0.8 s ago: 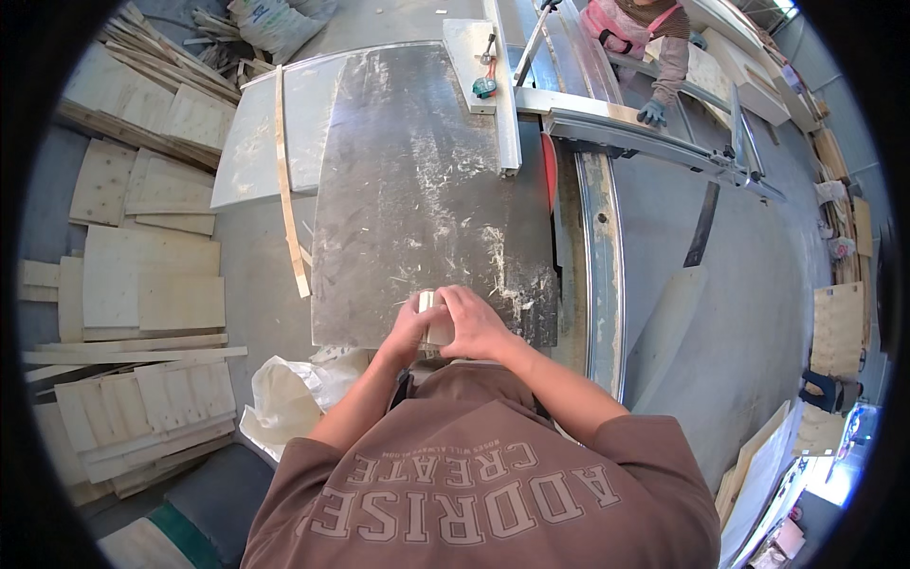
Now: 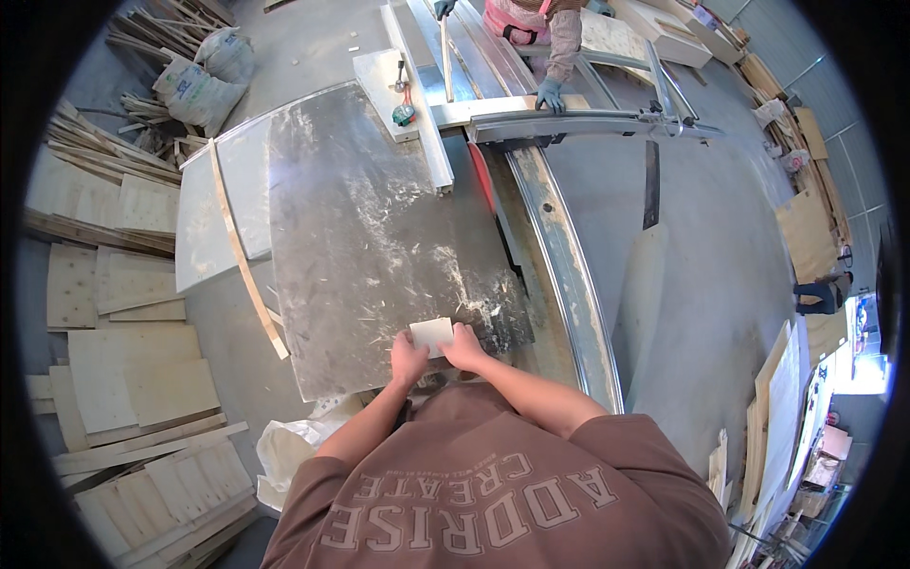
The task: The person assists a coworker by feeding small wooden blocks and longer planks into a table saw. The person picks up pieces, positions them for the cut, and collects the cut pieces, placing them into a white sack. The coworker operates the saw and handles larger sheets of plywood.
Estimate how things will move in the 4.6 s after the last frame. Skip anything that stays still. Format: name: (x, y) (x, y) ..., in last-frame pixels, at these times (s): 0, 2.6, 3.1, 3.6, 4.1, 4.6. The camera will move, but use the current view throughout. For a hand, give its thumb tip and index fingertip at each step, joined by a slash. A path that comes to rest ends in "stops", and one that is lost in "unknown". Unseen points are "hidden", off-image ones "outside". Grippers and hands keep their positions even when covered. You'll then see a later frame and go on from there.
stack of small wooden blocks: (431, 336) (414, 337) (422, 337) (401, 339) (410, 323) (410, 331)
small square wooden block: hidden (468, 259) (458, 267) (403, 323) hidden hidden
left hand: (425, 345)/(410, 335) (190, 469)/(128, 392) (421, 345)/(404, 312) (396, 340)/(387, 325) (406, 337)/(395, 327) (406, 347)/(400, 311)
right hand: (437, 345)/(453, 331) (453, 296)/(446, 272) (472, 286)/(461, 252) (422, 344)/(404, 304) (412, 342)/(427, 311) (425, 326)/(413, 308)

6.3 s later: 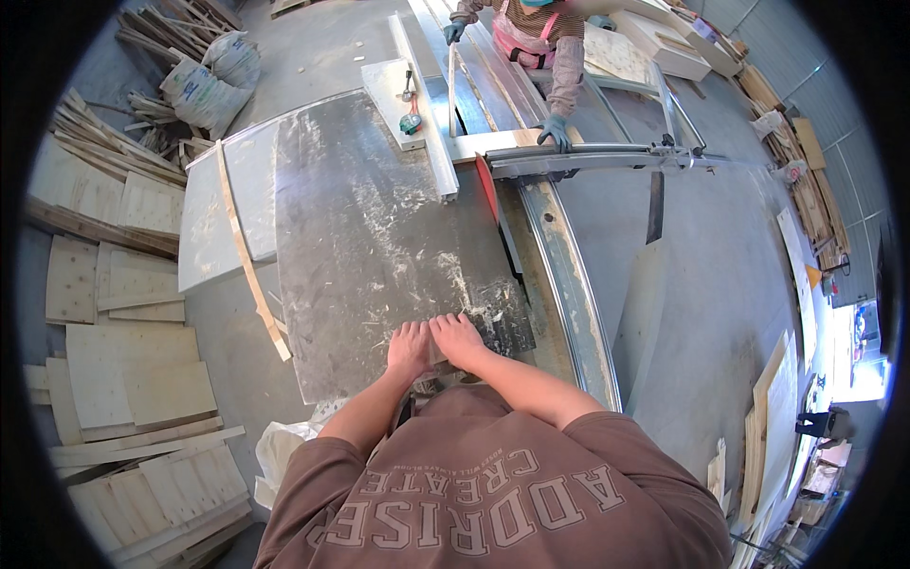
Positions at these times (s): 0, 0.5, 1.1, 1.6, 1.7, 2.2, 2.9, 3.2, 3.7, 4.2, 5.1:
small square wooden block: hidden hidden (481, 244) (481, 250) (483, 250) (471, 247) (459, 256) (416, 332) hidden hidden hidden
left hand: (430, 367)/(425, 329) (431, 368)/(424, 330) (437, 367)/(417, 319) (430, 365)/(395, 337) (427, 364)/(393, 338) (417, 355)/(390, 337) (409, 356)/(385, 342) (407, 343)/(407, 338) (423, 342)/(418, 331) (423, 360)/(419, 318) (423, 367)/(417, 321)
right hand: (449, 342)/(437, 322) (450, 345)/(438, 323) (447, 325)/(448, 303) (489, 253)/(476, 234) (492, 254)/(477, 234) (482, 256)/(465, 234) (471, 277)/(455, 241) (432, 352)/(416, 320) (431, 338)/(436, 327) (447, 347)/(432, 318) (438, 349)/(426, 320)

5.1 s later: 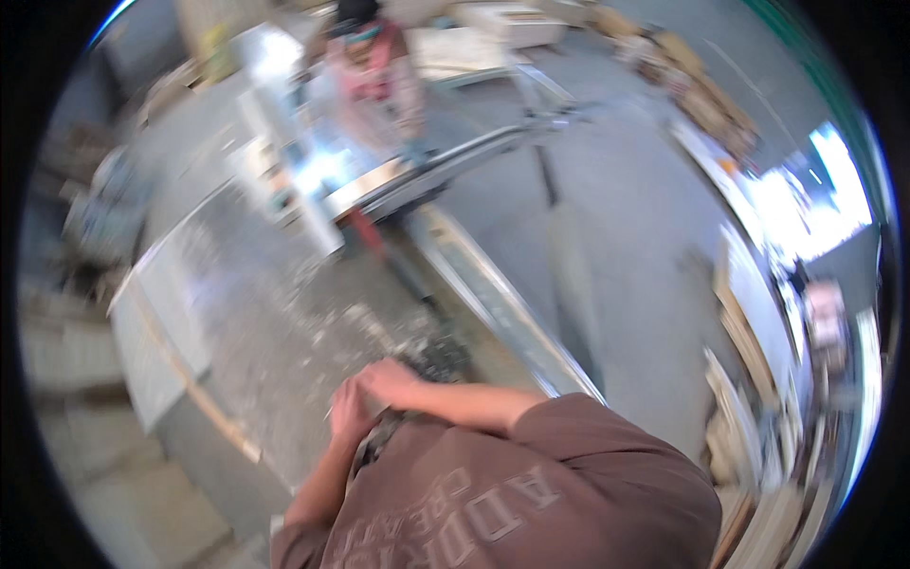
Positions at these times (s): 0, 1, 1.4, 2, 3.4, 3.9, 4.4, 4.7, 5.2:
left hand: (381, 418)/(355, 380) (369, 397)/(371, 392) (355, 408)/(356, 411) (348, 432)/(337, 432) (355, 398)/(353, 387) (363, 386)/(368, 384) (362, 394)/(365, 382) (377, 399)/(362, 379) (377, 407)/(356, 380)
right hand: (386, 397)/(363, 376) (382, 395)/(377, 388) (388, 371)/(391, 360) (380, 281)/(367, 267) (367, 401)/(351, 382) (362, 394)/(352, 375) (362, 375)/(371, 366) (366, 388)/(370, 362) (396, 393)/(367, 364)

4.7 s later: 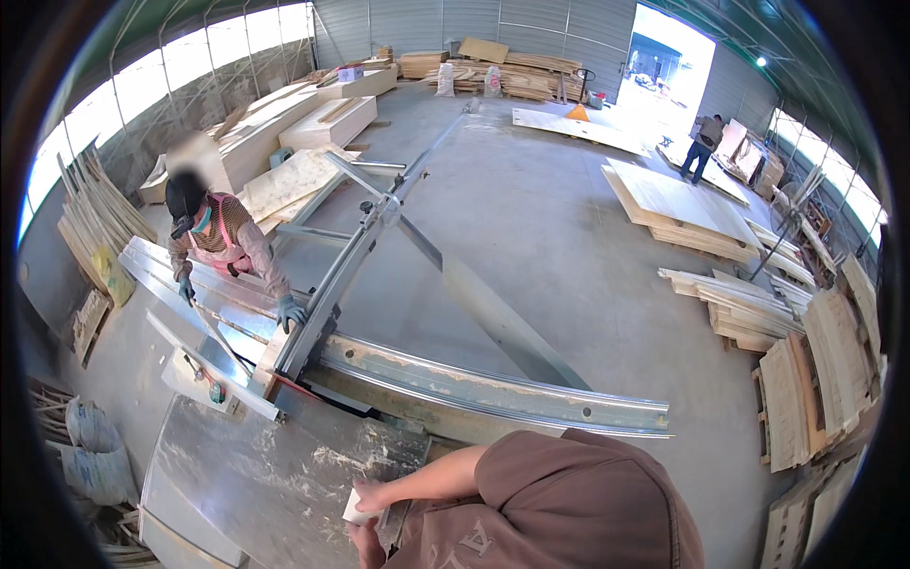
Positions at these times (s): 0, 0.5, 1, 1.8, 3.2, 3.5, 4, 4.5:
left hand: (374, 520)/(355, 511) (376, 526)/(344, 513) (379, 528)/(348, 511) (376, 543)/(338, 553) (353, 520)/(358, 514) (363, 509)/(359, 507) stops
right hand: (359, 516)/(351, 494) (387, 507)/(349, 497) (389, 508)/(353, 496) (308, 422)/(293, 417) (341, 479)/(350, 486) (338, 484)/(347, 512) (340, 494)/(350, 506) (341, 498)/(355, 506)

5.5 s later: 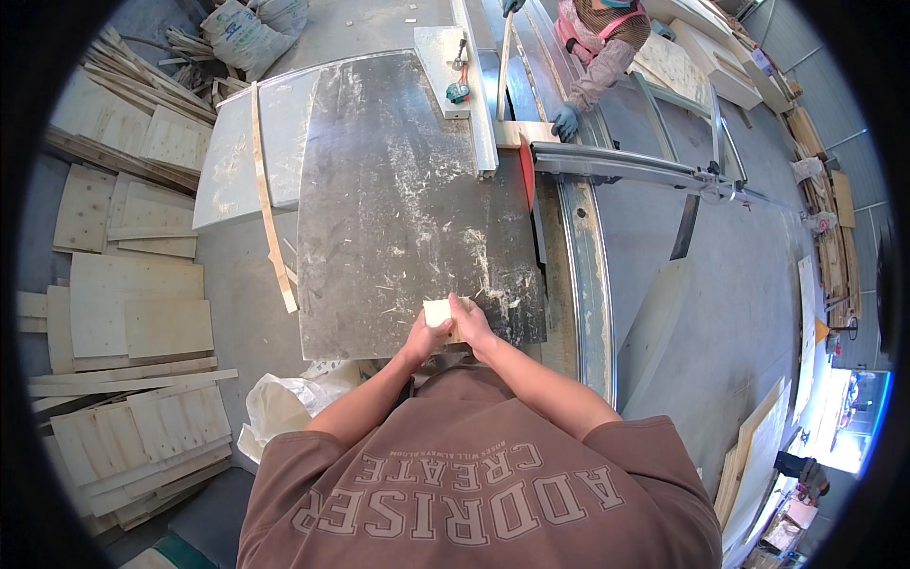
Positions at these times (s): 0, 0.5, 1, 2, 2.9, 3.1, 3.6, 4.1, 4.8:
small square wooden block: hidden (508, 141) (508, 141) (497, 236) (435, 314) hidden hidden hidden hidden
left hand: (450, 319)/(447, 310) (451, 319)/(446, 310) (452, 320)/(450, 311) (410, 330)/(397, 325) (435, 321)/(433, 302) (437, 320)/(437, 302) (434, 317)/(436, 307) (417, 297)/(431, 292) (439, 298)/(447, 301)
right hand: (453, 294)/(447, 304) (453, 294)/(448, 304) (453, 297)/(452, 306) (509, 260)/(501, 224) (455, 333)/(438, 298) (454, 333)/(439, 293) (434, 346)/(438, 288) (449, 283)/(419, 299) (460, 269)/(429, 286)

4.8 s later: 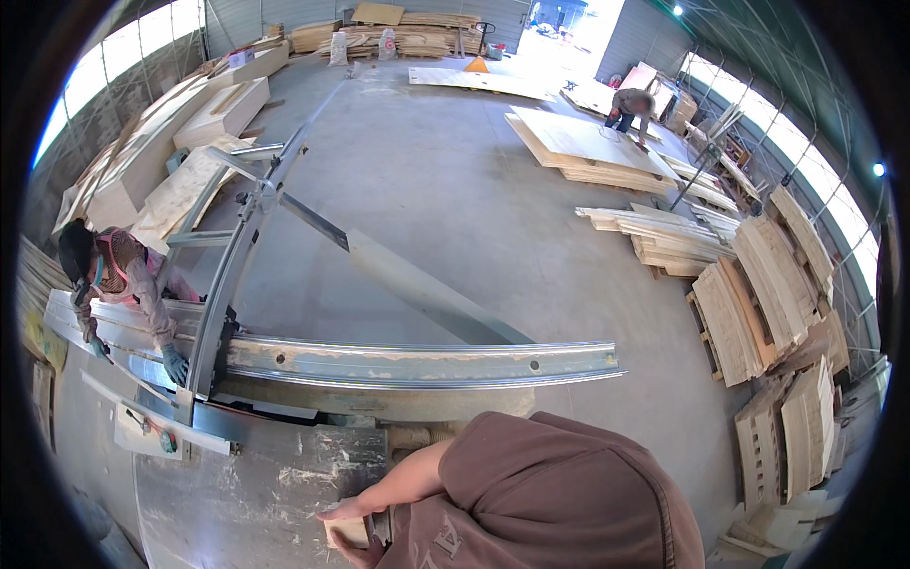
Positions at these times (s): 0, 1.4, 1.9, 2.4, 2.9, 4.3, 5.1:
stack of small wooden blocks: (346, 528) (347, 523) (354, 519) (355, 520) (357, 520) (354, 542) (355, 510)
small square wooden block: hidden hidden hidden (209, 427) (209, 427) (319, 548) hidden
left hand: (329, 526)/(338, 513) (334, 548)/(339, 531) (351, 538)/(344, 541) (349, 532)/(349, 530) (351, 532)/(350, 531) (343, 539)/(336, 532) (329, 535)/(334, 509)
right hand: (304, 504)/(324, 525) (320, 507)/(345, 523) (327, 500)/(346, 518) (327, 498)/(347, 516) (320, 474)/(306, 468) (362, 537)/(318, 537) (312, 492)/(333, 520)

